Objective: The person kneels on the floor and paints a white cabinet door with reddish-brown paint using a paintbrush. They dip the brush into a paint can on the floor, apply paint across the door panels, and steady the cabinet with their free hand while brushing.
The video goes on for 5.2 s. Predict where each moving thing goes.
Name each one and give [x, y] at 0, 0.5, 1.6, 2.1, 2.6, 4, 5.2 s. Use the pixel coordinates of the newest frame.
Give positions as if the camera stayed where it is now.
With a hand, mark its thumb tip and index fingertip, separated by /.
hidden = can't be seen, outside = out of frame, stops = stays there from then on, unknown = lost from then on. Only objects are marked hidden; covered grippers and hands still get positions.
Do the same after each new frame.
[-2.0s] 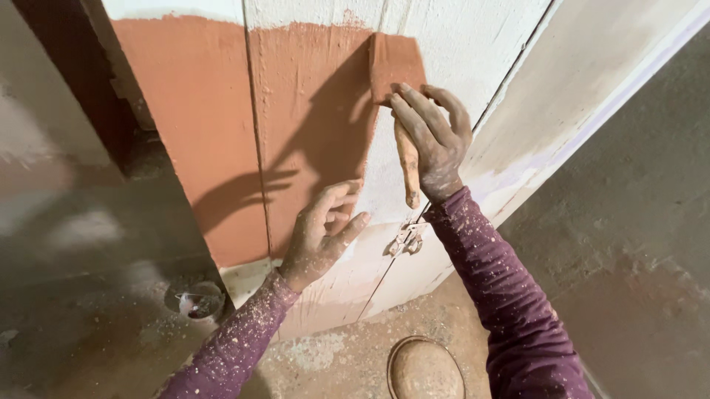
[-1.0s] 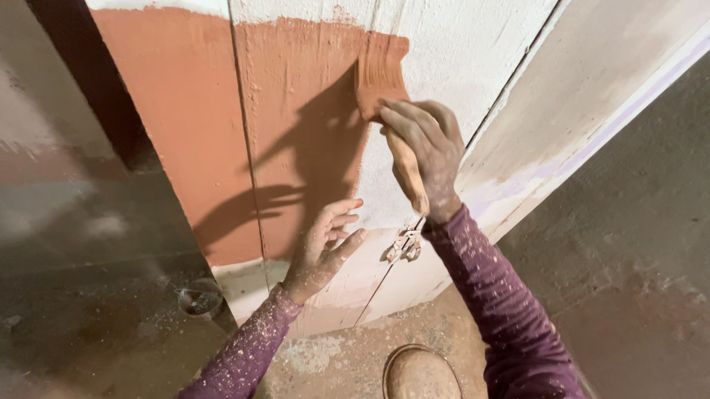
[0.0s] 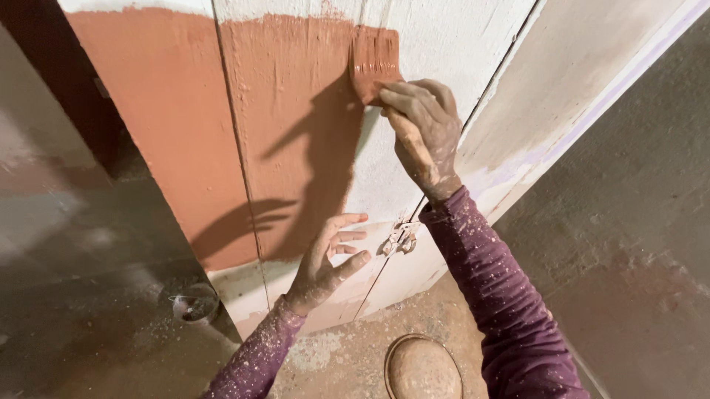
wooden-handled paintbrush: [388, 102] [405, 77] [388, 154] [376, 119] [398, 79] [403, 100] [368, 201]
left hand: [367, 258]/[360, 217] [364, 260]/[356, 220] [359, 244]/[339, 195] [355, 257]/[344, 208] [356, 261]/[343, 214] [366, 272]/[352, 227] [347, 276]/[335, 238]
right hand: [383, 105]/[385, 96] [393, 73]/[396, 66] [382, 142]/[374, 139] [377, 120]/[372, 111] [387, 69]/[386, 67] [391, 98]/[391, 89] [370, 197]/[364, 199]

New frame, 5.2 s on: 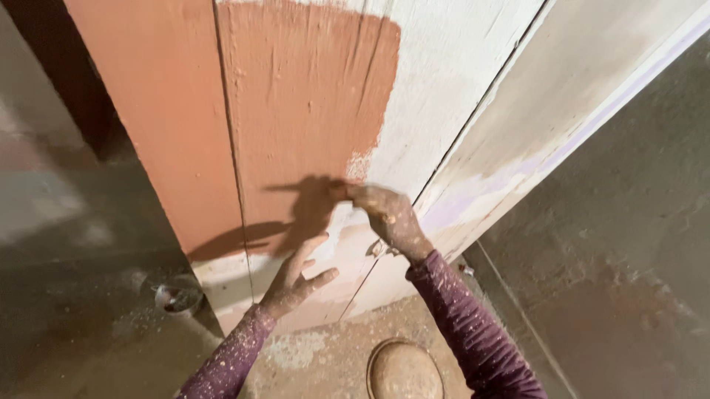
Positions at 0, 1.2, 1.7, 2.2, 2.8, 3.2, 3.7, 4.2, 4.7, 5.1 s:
wooden-handled paintbrush: [361, 199] [349, 243] [361, 229] [373, 207] [349, 247] [378, 201] [392, 184] [389, 181] [386, 189] [344, 253]
left hand: [334, 274]/[325, 235] [307, 292]/[300, 261] [314, 294]/[309, 264] [318, 278]/[314, 251] [299, 234]/[301, 225] [306, 244]/[307, 235] [308, 243]/[308, 233] [310, 243]/[307, 235] [314, 251]/[303, 239] [295, 246]/[290, 241]
right hand: [363, 196]/[356, 198] [347, 240]/[346, 232] [357, 222]/[362, 220] [368, 198]/[378, 194] [343, 235]/[350, 235] [369, 204]/[379, 199] [380, 186]/[389, 182] [378, 182]/[393, 177] [376, 186]/[387, 186] [363, 243]/[356, 237]

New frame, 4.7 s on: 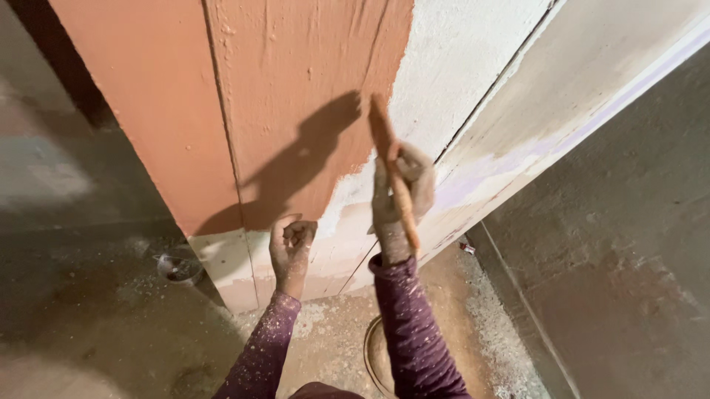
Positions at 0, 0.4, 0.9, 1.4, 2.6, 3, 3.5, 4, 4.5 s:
wooden-handled paintbrush: [392, 166] [345, 232] [350, 223] [349, 207] [355, 208] [346, 235] [337, 253] [344, 237] [341, 254]
left hand: [314, 229]/[302, 216] [294, 224]/[289, 218] [291, 225]/[287, 221] [294, 228]/[295, 222] [299, 234]/[296, 230] [314, 242]/[314, 250] [352, 277]/[347, 290] [318, 256]/[317, 277] [296, 240]/[297, 248]
right hand: [381, 163]/[393, 163] [365, 222]/[358, 216] [341, 227]/[343, 224] [347, 214]/[348, 198] [345, 221]/[346, 193] [347, 231]/[341, 224] [357, 249]/[364, 245] [345, 242]/[336, 246] [341, 258]/[334, 261]

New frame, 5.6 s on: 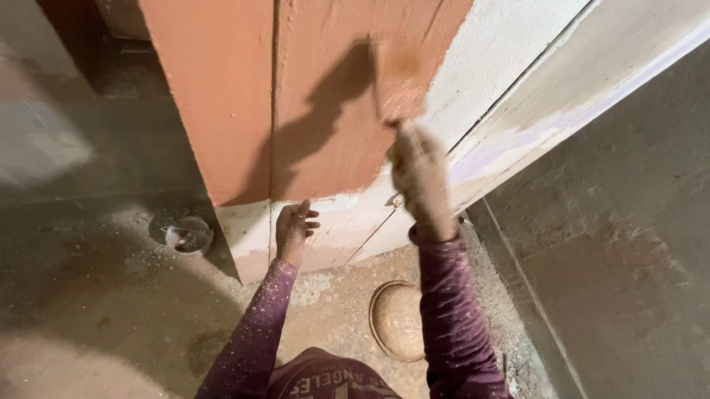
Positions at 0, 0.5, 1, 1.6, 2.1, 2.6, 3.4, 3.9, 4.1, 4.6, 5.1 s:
wooden-handled paintbrush: [404, 122] [361, 133] [312, 174] [241, 142] [249, 210] [267, 270] [340, 219] [320, 227] [362, 227] [357, 226] [375, 221]
left hand: [305, 203]/[305, 211] [267, 193]/[268, 197] [246, 191]/[247, 194] [180, 197]/[179, 197] [167, 193]/[171, 195] [196, 196]/[199, 197] [199, 216]/[200, 219] [162, 263]/[162, 261] [152, 261]/[154, 261] [112, 229]/[113, 232] [108, 213]/[108, 215]
right hand: [401, 148]/[386, 150] [359, 157]/[343, 160] [311, 190]/[303, 186] [251, 164]/[242, 171] [245, 221]/[235, 211] [261, 258]/[264, 259] [337, 236]/[331, 231] [323, 243]/[318, 235] [343, 239]/[347, 229] [335, 232]/[330, 233] [361, 224]/[355, 228]

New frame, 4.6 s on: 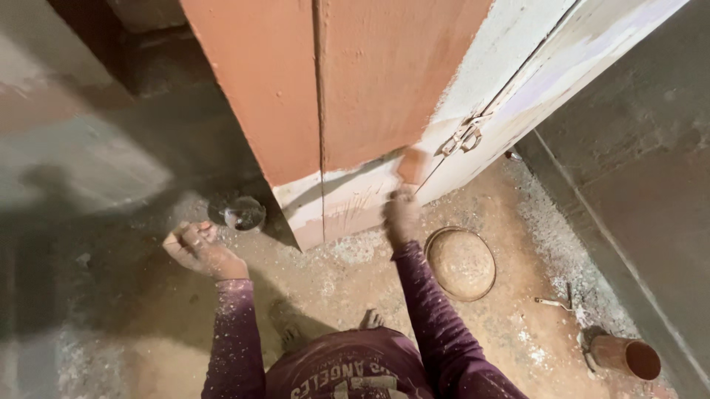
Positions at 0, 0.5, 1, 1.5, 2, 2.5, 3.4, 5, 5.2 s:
wooden-handled paintbrush: [407, 182] [425, 173] [424, 175] [453, 123] [430, 146] [414, 187] [508, 34] [319, 213] [309, 137]
left hand: [184, 225]/[185, 227] [176, 211]/[177, 213] [218, 188]/[219, 190] [267, 184]/[266, 186] [314, 180]/[314, 181] [329, 177]/[329, 178] [334, 182]/[333, 181] [256, 195]/[250, 186] [247, 221]/[239, 206]
right hand: [385, 191]/[381, 193] [411, 179]/[405, 184] [408, 187]/[404, 186] [444, 149]/[456, 131] [430, 168]/[434, 157] [416, 180]/[411, 173] [492, 80]/[510, 56] [313, 206]/[305, 202] [315, 170]/[308, 156]

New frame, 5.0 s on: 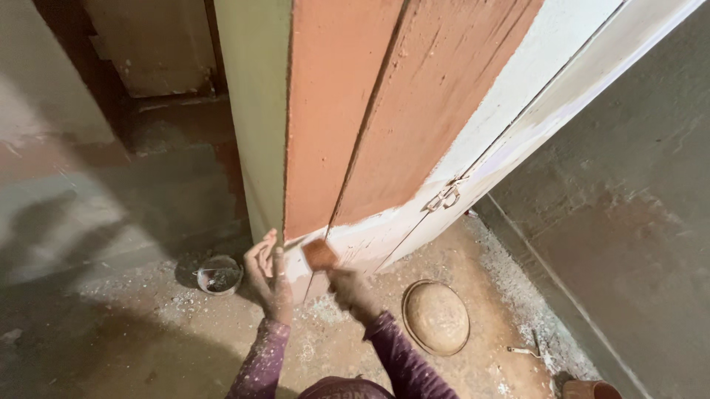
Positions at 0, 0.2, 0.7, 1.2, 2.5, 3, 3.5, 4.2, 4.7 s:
wooden-handled paintbrush: [328, 266] [333, 197] [323, 271] [311, 251] [313, 263] [326, 271] [352, 266] [393, 186] [393, 209]
left hand: [277, 250]/[268, 242] [268, 275]/[256, 262] [218, 318]/[201, 312] [263, 260]/[257, 232] [249, 252]/[246, 236] [259, 245]/[255, 233] [306, 247]/[287, 224] [341, 244]/[325, 225] [365, 240]/[345, 219]
right hand: [323, 260]/[314, 256] [339, 225]/[330, 214] [323, 271]/[315, 269] [314, 266]/[305, 267] [310, 268]/[303, 265] [322, 266]/[321, 274] [353, 256]/[347, 257] [399, 215]/[390, 206] [394, 221]/[388, 223]

